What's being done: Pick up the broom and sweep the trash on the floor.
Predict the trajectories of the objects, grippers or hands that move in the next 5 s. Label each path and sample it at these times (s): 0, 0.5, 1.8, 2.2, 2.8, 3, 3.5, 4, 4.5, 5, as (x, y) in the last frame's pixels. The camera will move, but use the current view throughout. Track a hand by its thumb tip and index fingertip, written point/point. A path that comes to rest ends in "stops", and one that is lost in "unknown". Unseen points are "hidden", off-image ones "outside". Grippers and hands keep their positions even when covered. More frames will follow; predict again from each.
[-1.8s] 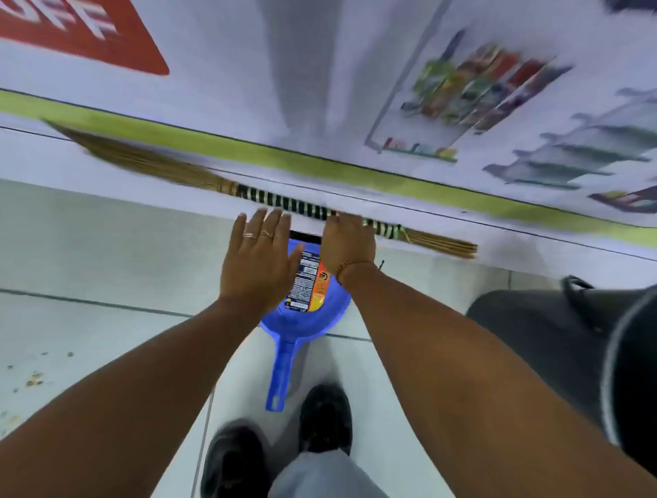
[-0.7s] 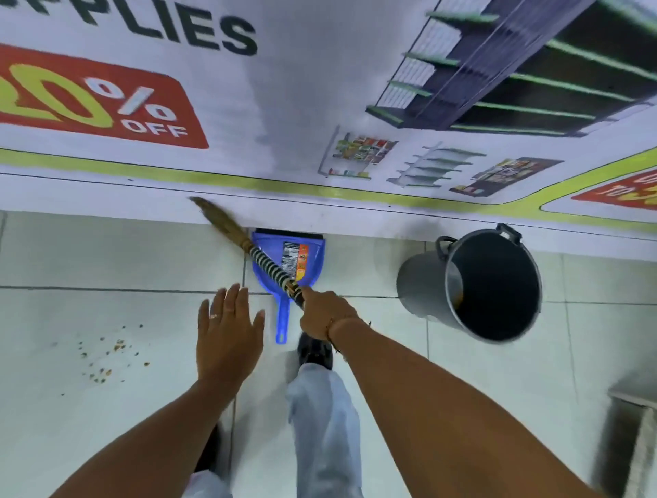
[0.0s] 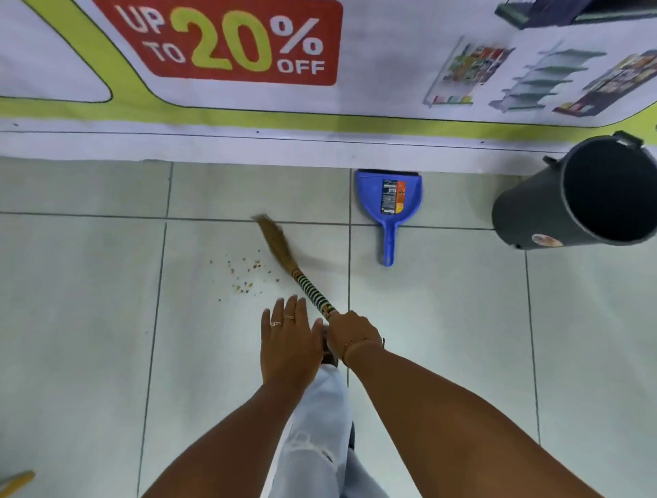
straw broom with striped handle: (311, 292) (351, 358) (208, 415) (187, 378) (252, 262) (242, 267) (225, 274) (78, 336) (91, 383) (54, 375)
left hand: (316, 323)/(298, 315) (286, 446)/(272, 435) (148, 461)/(142, 434) (107, 441)/(97, 417) (164, 329)/(155, 316) (183, 306)/(172, 296) (176, 315)/(169, 306) (8, 363)/(8, 343) outside outside
right hand: (332, 320)/(336, 321) (364, 422)/(364, 402) (200, 459)/(210, 458) (184, 444)/(199, 424) (267, 296)/(277, 292) (273, 294)/(282, 292) (265, 342)/(265, 320) (79, 373)/(81, 377) (67, 446)/(73, 445) (50, 418)/(59, 422)

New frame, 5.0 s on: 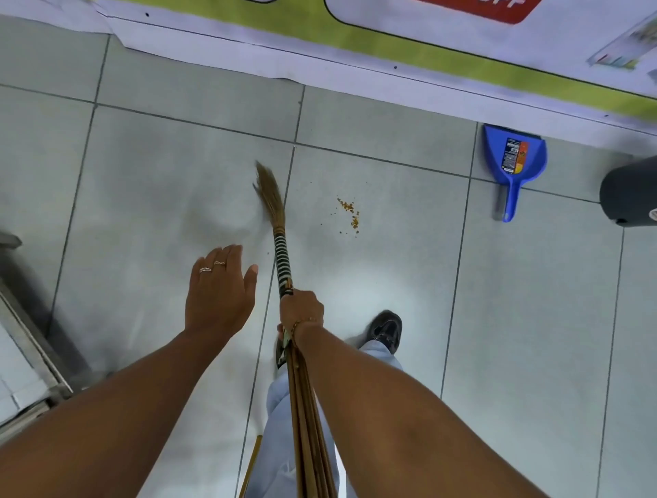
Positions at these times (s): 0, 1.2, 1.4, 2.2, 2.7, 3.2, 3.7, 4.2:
straw broom with striped handle: (282, 261) (352, 321) (372, 308) (480, 199) (468, 209) (475, 209) (457, 264) (437, 258)
left hand: (250, 269)/(235, 254) (295, 312)/(279, 301) (303, 312)/(290, 297) (427, 227)/(407, 204) (476, 205)/(454, 187) (474, 230)/(443, 218) (444, 236)/(421, 217) (409, 265)/(386, 246)
right hand: (287, 298)/(282, 306) (368, 354)/(368, 359) (393, 346)/(392, 350) (499, 237)/(491, 237) (501, 233)/(493, 235) (531, 270)/(510, 253) (492, 296)/(478, 296) (483, 314)/(465, 297)

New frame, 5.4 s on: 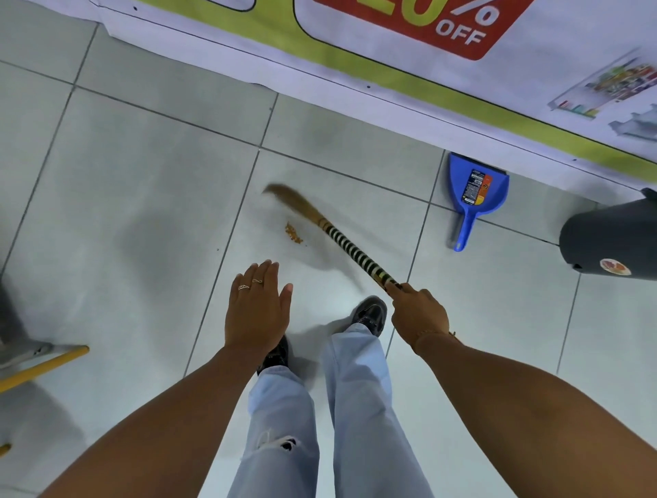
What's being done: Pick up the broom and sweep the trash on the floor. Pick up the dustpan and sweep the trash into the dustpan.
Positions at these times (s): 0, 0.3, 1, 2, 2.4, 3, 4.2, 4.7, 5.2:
straw broom with striped handle: (349, 247) (369, 278) (346, 286) (557, 246) (608, 255) (522, 249) (547, 234) (395, 273) (307, 274)
blue plastic dustpan: (475, 190) (475, 190) (475, 190) (475, 190) (475, 190) (474, 190) (555, 159) (360, 198) (275, 217)
left hand: (287, 286)/(270, 273) (288, 294)/(271, 281) (276, 287)/(265, 264) (526, 259)/(516, 237) (553, 254)/(544, 235) (472, 235)/(463, 212) (517, 214)/(505, 195) (324, 254)/(299, 244) (224, 276)/(216, 245)
right hand: (401, 304)/(388, 281) (389, 320)/(389, 317) (371, 351)/(365, 330) (572, 316)/(567, 317) (605, 298)/(588, 313) (508, 287)/(511, 285) (555, 287)/(548, 278) (384, 336)/(384, 337) (304, 302)/(308, 311)

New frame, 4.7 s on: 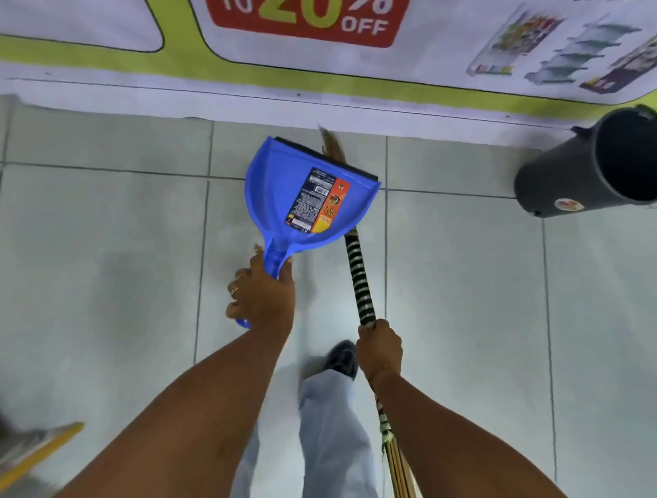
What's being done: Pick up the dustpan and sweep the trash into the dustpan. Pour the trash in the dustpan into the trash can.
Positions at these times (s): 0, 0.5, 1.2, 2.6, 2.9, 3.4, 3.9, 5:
straw broom with striped handle: (356, 265) (276, 288) (312, 291) (294, 325) (302, 306) (288, 319) (273, 344) (519, 250)
blue plastic dustpan: (304, 202) (229, 242) (231, 293) (220, 290) (216, 293) (212, 295) (210, 298) (318, 123)
small pile of orange-brown crumbs: (262, 253) (262, 253) (262, 253) (231, 271) (233, 270) (227, 272) hidden (316, 78)
left hand: (279, 265)/(253, 261) (192, 313)/(176, 284) (200, 335)/(199, 323) (190, 330)/(184, 308) (185, 340)/(180, 317) (183, 342)/(175, 319) (183, 346)/(177, 326) (250, 268)/(234, 211)
right hand: (360, 328)/(363, 329) (278, 316)/(286, 324) (313, 317)/(323, 316) (301, 336)/(316, 354) (303, 317)/(318, 337) (292, 327)/(310, 346) (278, 354)/(296, 372) (523, 296)/(516, 319)

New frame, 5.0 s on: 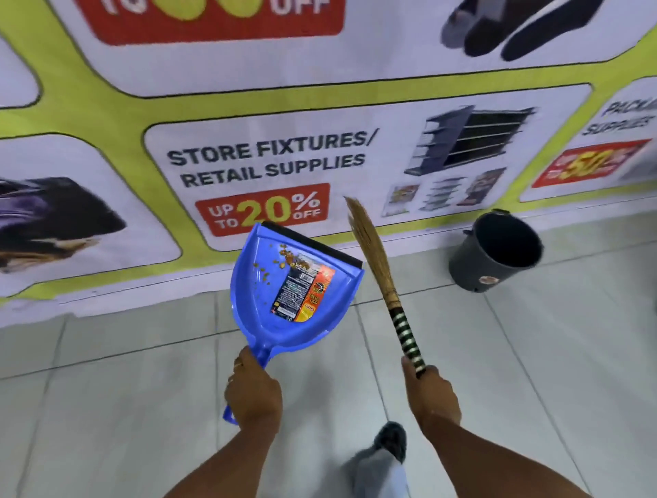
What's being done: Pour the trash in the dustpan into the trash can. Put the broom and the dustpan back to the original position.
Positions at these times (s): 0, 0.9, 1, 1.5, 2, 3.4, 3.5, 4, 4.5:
straw broom with striped handle: (404, 332) (545, 253) (546, 256) (561, 277) (562, 265) (436, 261) (424, 260) (381, 244) (351, 249)
blue plastic dustpan: (288, 295) (499, 197) (499, 198) (509, 236) (528, 228) (406, 229) (392, 229) (354, 252) (369, 267)
small pile of orange-brown crumbs: (284, 262) (476, 192) (480, 196) (490, 239) hidden hidden hidden hidden hidden
left hand: (268, 381)/(255, 352) (478, 232)/(468, 221) (481, 233)/(470, 222) (491, 253)/(483, 244) (520, 231)/(513, 228) (413, 263)/(399, 257) (399, 264)/(386, 258) (361, 285)/(351, 281) (377, 296)/(367, 293)
right hand: (411, 356)/(422, 371) (577, 272)/(560, 270) (577, 270)/(562, 272) (584, 278)/(574, 283) (586, 263)/(577, 268) (486, 268)/(476, 268) (472, 267)/(467, 270) (404, 243)/(401, 245) (403, 253)/(398, 252)

